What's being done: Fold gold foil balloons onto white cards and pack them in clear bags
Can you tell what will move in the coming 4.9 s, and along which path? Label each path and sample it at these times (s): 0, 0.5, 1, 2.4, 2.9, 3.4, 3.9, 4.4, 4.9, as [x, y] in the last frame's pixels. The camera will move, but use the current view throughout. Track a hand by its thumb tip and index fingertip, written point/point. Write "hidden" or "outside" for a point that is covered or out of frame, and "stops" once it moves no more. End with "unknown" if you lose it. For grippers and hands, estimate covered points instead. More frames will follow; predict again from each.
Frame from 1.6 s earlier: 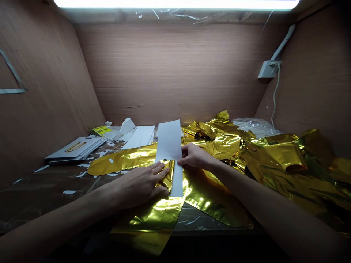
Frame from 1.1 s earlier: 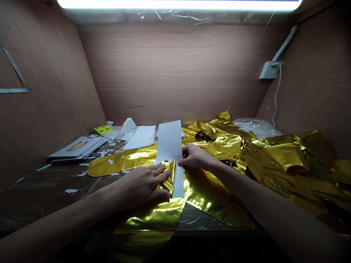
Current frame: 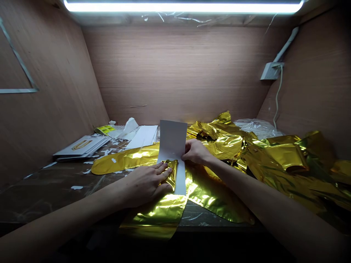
white printed folding card: [173, 150] [168, 174] [166, 176] [164, 137] [163, 135] [164, 137] [161, 134] stops
right hand: [184, 159]/[182, 155] [177, 167]/[179, 165] [175, 171]/[170, 151] [175, 158]/[171, 152] [170, 153]/[171, 151] [170, 154]/[171, 153] [171, 153]/[170, 146] [171, 148]/[169, 145] [174, 146]/[170, 147]

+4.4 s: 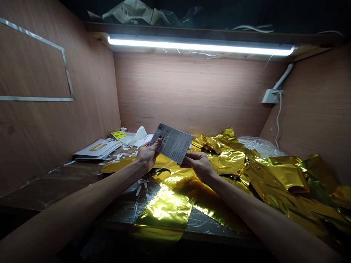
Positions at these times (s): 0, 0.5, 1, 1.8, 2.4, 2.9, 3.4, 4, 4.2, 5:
white printed folding card: [173, 144] [172, 143] [175, 145] [176, 151] [181, 147] [199, 134] [199, 136] [179, 159] stops
clear plastic bag: hidden hidden hidden hidden hidden hidden [175, 140] [161, 138] [157, 137] [159, 131]
left hand: [162, 139]/[160, 138] [168, 143]/[162, 139] [172, 148]/[167, 144] [163, 150]/[164, 149] [164, 145]/[168, 154] [179, 140]/[174, 141] [175, 127]/[173, 129] [158, 137]/[156, 134] [157, 140]/[156, 135] [160, 142]/[160, 138]
right hand: [181, 157]/[179, 154] [184, 156]/[179, 156] [187, 149]/[187, 157] [189, 150]/[191, 159] [195, 146]/[195, 151] [209, 138]/[207, 142] [207, 140]/[206, 145] [190, 154]/[191, 160] stops

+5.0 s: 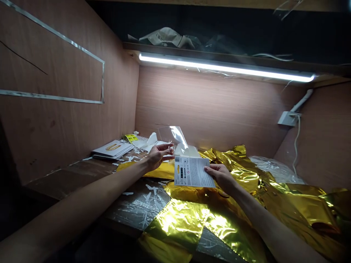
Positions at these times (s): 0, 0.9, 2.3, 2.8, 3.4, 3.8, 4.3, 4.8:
white printed folding card: [192, 172] [192, 168] [200, 159] [196, 158] [199, 155] [197, 155] [190, 156] [186, 151]
clear plastic bag: [174, 140] [180, 149] [175, 146] [178, 146] [184, 147] [181, 143] [181, 146] [182, 147]
left hand: [174, 150]/[174, 146] [178, 153]/[181, 155] [183, 158]/[181, 155] [180, 158]/[178, 154] [177, 153]/[178, 155] [180, 154]/[178, 156] [180, 152]/[177, 150] [188, 157]/[186, 160]
right hand: [204, 168]/[204, 173] [205, 165]/[204, 171] [212, 158]/[211, 167] [205, 162]/[205, 169] [208, 160]/[207, 166] [205, 161]/[204, 168] [198, 164]/[197, 172] [198, 164]/[197, 168]

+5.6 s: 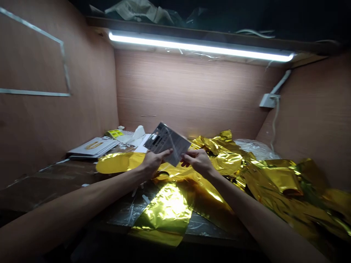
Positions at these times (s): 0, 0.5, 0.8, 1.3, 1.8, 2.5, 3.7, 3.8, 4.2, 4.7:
white printed folding card: [168, 144] [167, 146] [166, 147] [166, 149] [170, 152] stops
clear plastic bag: [168, 144] [168, 147] [167, 148] [167, 151] [171, 154] stops
thin plastic straw: hidden hidden hidden [218, 133] [229, 164] [199, 156] [200, 156] [202, 154] [201, 157] [201, 153]
right hand: [180, 155]/[181, 161] [241, 141]/[242, 142] [235, 144]/[238, 148] [221, 131]/[224, 129] [244, 161]/[250, 160] [213, 154]/[217, 153] [212, 156]/[218, 157] [213, 155]/[219, 156] stops

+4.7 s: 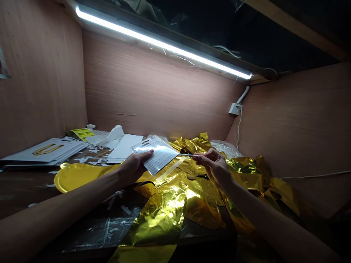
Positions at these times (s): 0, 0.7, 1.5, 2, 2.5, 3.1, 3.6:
white printed folding card: [157, 155] [157, 155] [158, 165] [160, 172] [161, 172] [160, 173] [160, 176]
clear plastic bag: [158, 157] [158, 157] [158, 166] [160, 174] [161, 174] [160, 174] [160, 178]
left hand: [154, 152]/[156, 154] [157, 157]/[158, 154] [156, 164]/[151, 153] [157, 185]/[156, 184] stops
right hand: [198, 157]/[204, 158] [188, 162]/[188, 160] [178, 176]/[170, 179] [159, 193]/[154, 197] [155, 195]/[154, 201] [159, 196]/[159, 200] [201, 141]/[202, 139]

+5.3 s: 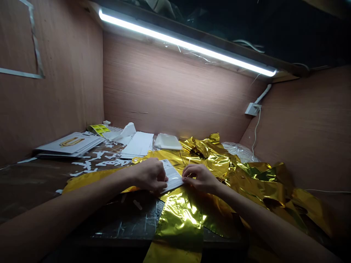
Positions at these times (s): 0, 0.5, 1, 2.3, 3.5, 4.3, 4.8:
white printed folding card: [171, 176] [170, 176] [167, 177] [73, 147] [82, 145] [79, 143] [75, 142]
clear plastic bag: [171, 178] [170, 177] [167, 178] [73, 147] [82, 145] [79, 143] [75, 142]
left hand: [166, 186]/[160, 190] [158, 188]/[161, 187] [153, 186]/[159, 189] [60, 133]/[64, 137] [79, 145]/[73, 143] [69, 138]/[66, 139] [69, 138]/[67, 140]
right hand: [183, 179]/[183, 181] [181, 182]/[181, 178] [185, 179]/[181, 182] [101, 136]/[96, 143] [93, 151]/[93, 151] [88, 149]/[81, 146] unknown

